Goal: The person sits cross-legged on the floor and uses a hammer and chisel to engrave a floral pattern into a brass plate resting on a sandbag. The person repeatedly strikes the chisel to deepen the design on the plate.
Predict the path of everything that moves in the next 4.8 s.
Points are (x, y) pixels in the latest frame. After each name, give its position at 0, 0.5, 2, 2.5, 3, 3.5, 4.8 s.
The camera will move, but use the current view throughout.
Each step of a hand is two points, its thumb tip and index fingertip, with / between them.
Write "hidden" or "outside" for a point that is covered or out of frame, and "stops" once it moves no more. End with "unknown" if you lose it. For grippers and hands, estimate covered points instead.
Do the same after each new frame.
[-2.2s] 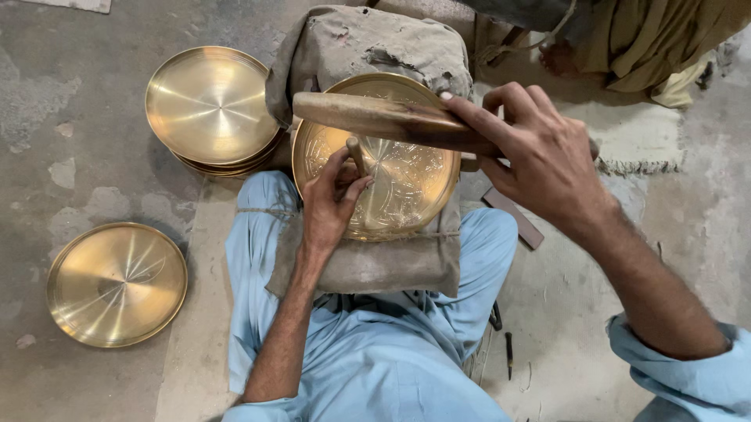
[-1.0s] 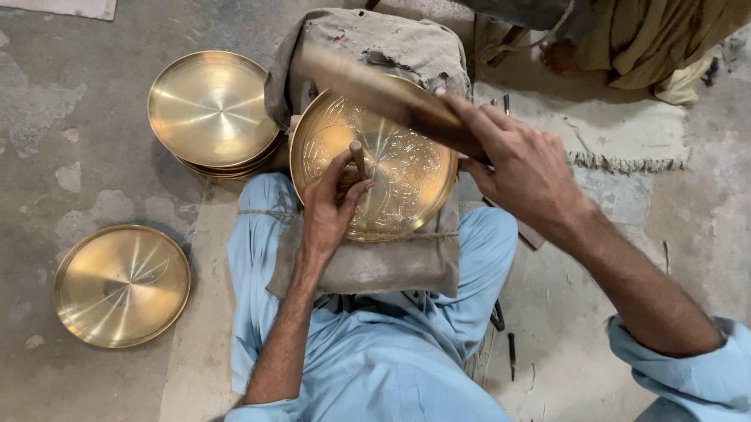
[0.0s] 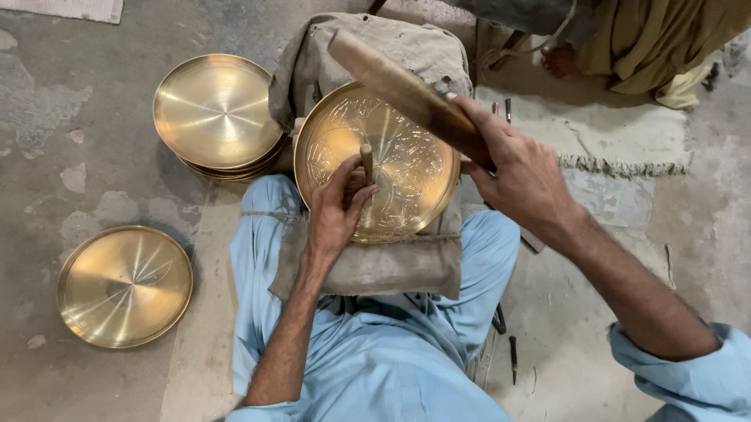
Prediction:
long wooden mallet: (434, 111) (438, 110) (425, 126) (415, 127) (417, 126) (417, 131) (455, 142)
small metal chisel: (367, 164) (372, 169) (371, 174) (369, 178) (376, 177) (379, 179) (376, 152)
left hand: (379, 181)/(371, 151) (378, 189)/(370, 154) (380, 192)/(369, 156) (377, 193)/(367, 158) (379, 195)/(374, 162) (380, 199)/(374, 162) (383, 171)/(380, 130)
right hand: (473, 160)/(466, 99) (477, 160)/(467, 100) (461, 176)/(456, 112) (466, 169)/(452, 116) (466, 162)/(458, 113) (468, 161)/(454, 120) (479, 193)/(490, 157)

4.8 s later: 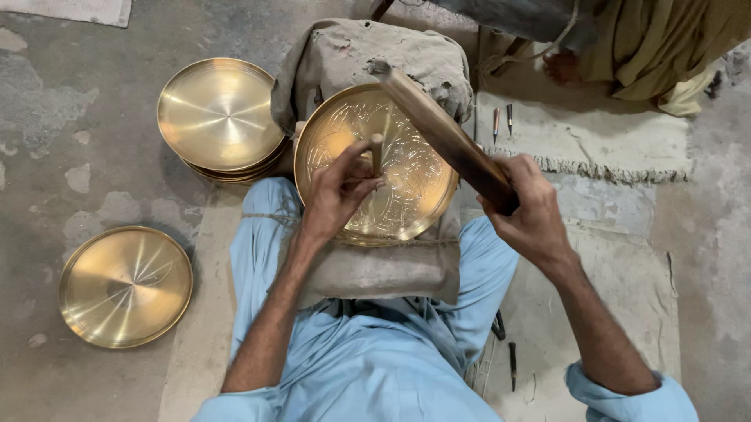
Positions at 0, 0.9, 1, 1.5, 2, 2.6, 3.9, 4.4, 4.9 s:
long wooden mallet: (455, 147) (465, 161) (468, 161) (466, 164) (466, 160) (483, 136) (461, 146) (495, 114) (441, 165)
small metal chisel: (377, 156) (412, 165) (410, 166) (413, 169) (411, 168) (410, 166) (402, 173) (397, 172) (398, 181)
left hand: (384, 175)/(380, 134) (403, 186)/(418, 152) (402, 188)/(418, 152) (403, 188)/(421, 157) (402, 187)/(420, 156) (398, 187)/(411, 150) (394, 193)/(406, 156) (393, 191)/(403, 154) (391, 198)/(401, 163)
right hand: (479, 197)/(490, 162) (485, 210)/(495, 167) (489, 208)/(498, 165) (505, 208)/(507, 169) (504, 204)/(509, 165) (495, 192)/(506, 155) (495, 187)/(498, 153) (481, 185)/(497, 140) (494, 204)/(479, 157)

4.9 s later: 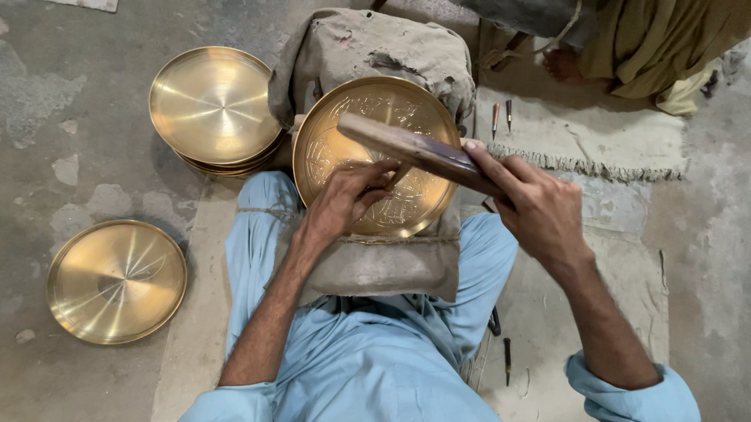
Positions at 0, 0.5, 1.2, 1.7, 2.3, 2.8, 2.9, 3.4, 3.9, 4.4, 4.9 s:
long wooden mallet: (440, 161) (447, 154) (454, 133) (466, 118) (434, 163) (451, 130) (451, 130) (465, 120) (471, 137) (464, 146) (481, 143)
small metal chisel: (397, 177) (398, 175) (394, 174) (397, 179) (395, 183) (389, 180) (390, 181) (389, 180) (398, 154) (412, 161) (413, 163)
left hand: (389, 194)/(401, 158) (390, 196)/(395, 161) (389, 193)/(397, 160) (386, 200)/(394, 164) (383, 204)/(393, 173) (384, 201)/(385, 165) (384, 203)/(388, 169) (384, 200)/(387, 165) (396, 176)/(403, 141) (403, 183)/(417, 148) (402, 184)/(417, 147)
right hand: (492, 201)/(479, 154) (482, 203)/(473, 152) (488, 190)/(490, 131) (485, 185)/(495, 126) (489, 200)/(472, 154) (492, 188)/(493, 135) (488, 193)/(489, 136) (479, 177)/(489, 129) (489, 196)/(504, 154) (483, 196)/(500, 148) (509, 190)/(516, 140)

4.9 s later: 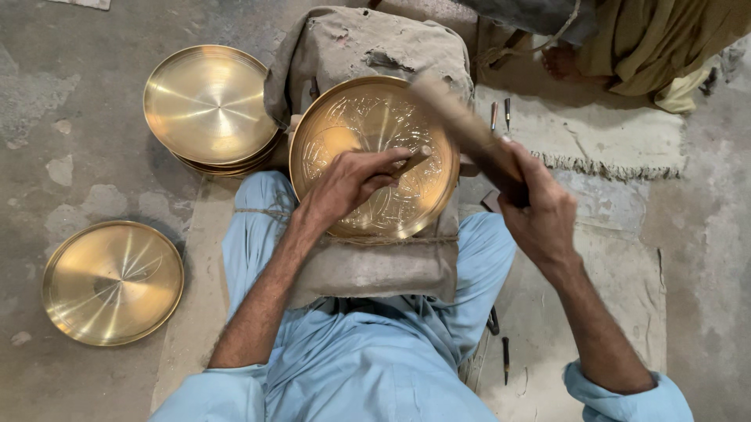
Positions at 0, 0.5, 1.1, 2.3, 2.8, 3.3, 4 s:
long wooden mallet: (479, 143) (484, 137) (504, 120) (462, 144) (462, 155) (493, 117) (485, 115)
small metal chisel: (411, 163) (410, 162) (409, 163) (403, 165) (401, 167) stops
left hand: (400, 184)/(415, 146) (399, 182)/(413, 148) (394, 187)/(409, 147) (392, 186)/(405, 152) (390, 189)/(402, 156) (387, 193)/(399, 156) (385, 191)/(393, 155)
right hand: (507, 189)/(515, 139) (502, 187)/(515, 136) (499, 184)/(514, 152) (501, 181)/(502, 146) (498, 186)/(488, 150) (480, 178)/(488, 143) (496, 174)/(513, 121)

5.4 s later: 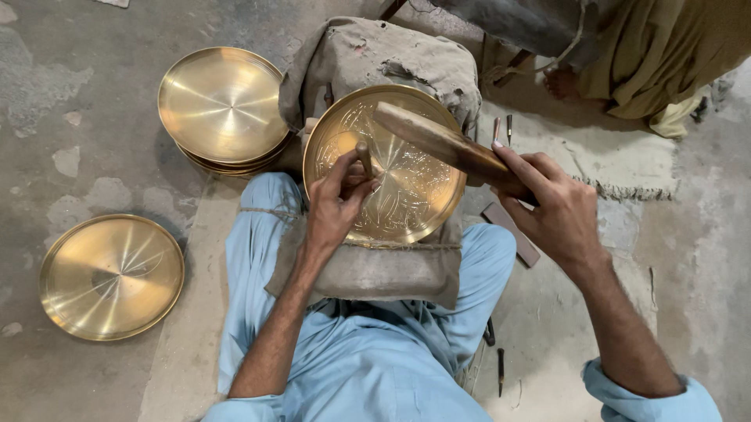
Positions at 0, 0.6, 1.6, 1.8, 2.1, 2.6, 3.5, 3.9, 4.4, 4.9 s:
long wooden mallet: (467, 156) (444, 138) (454, 141) (453, 147) (460, 145) (452, 148) (441, 127) (445, 160) (459, 133) (507, 198)
small metal chisel: (365, 162) (366, 165) (371, 167) (373, 169) (373, 167) (376, 168) (376, 171) (379, 179) (383, 182) (346, 160)
left hand: (380, 173)/(372, 144) (379, 181)/(369, 149) (381, 186)/(373, 152) (380, 184)/(374, 150) (382, 184)/(375, 151) (380, 185)/(374, 153) (382, 190)/(377, 155) (381, 194)/(378, 160) (379, 200)/(383, 170) (358, 172)/(340, 131)
right hand: (500, 195)/(500, 148) (491, 159)/(476, 117) (478, 152)/(455, 116) (480, 167)/(456, 125) (484, 160)/(457, 120) (483, 167)/(453, 123) (480, 162)/(471, 114) (475, 171)/(454, 140) (474, 175)/(467, 121) (429, 245)/(444, 227)

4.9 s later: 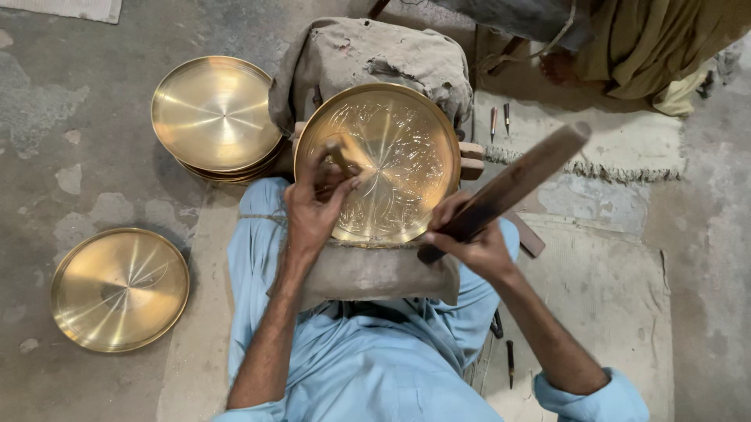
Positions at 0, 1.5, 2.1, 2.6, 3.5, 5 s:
long wooden mallet: (505, 190) (477, 134) (432, 91) (446, 116) (475, 98) (508, 208)
small metal chisel: (340, 161) (386, 151) (371, 151) (367, 152) (387, 148) (424, 182)
left hand: (353, 172)/(333, 133) (389, 170)/(392, 138) (379, 169)/(369, 134) (379, 170)/(366, 138) (391, 169)/(388, 132) (396, 187)/(427, 172)
right hand: (429, 241)/(443, 222) (504, 154)/(486, 113) (475, 134)/(463, 69) (483, 132)/(460, 81) (507, 160)/(511, 99) (478, 207)/(491, 193)

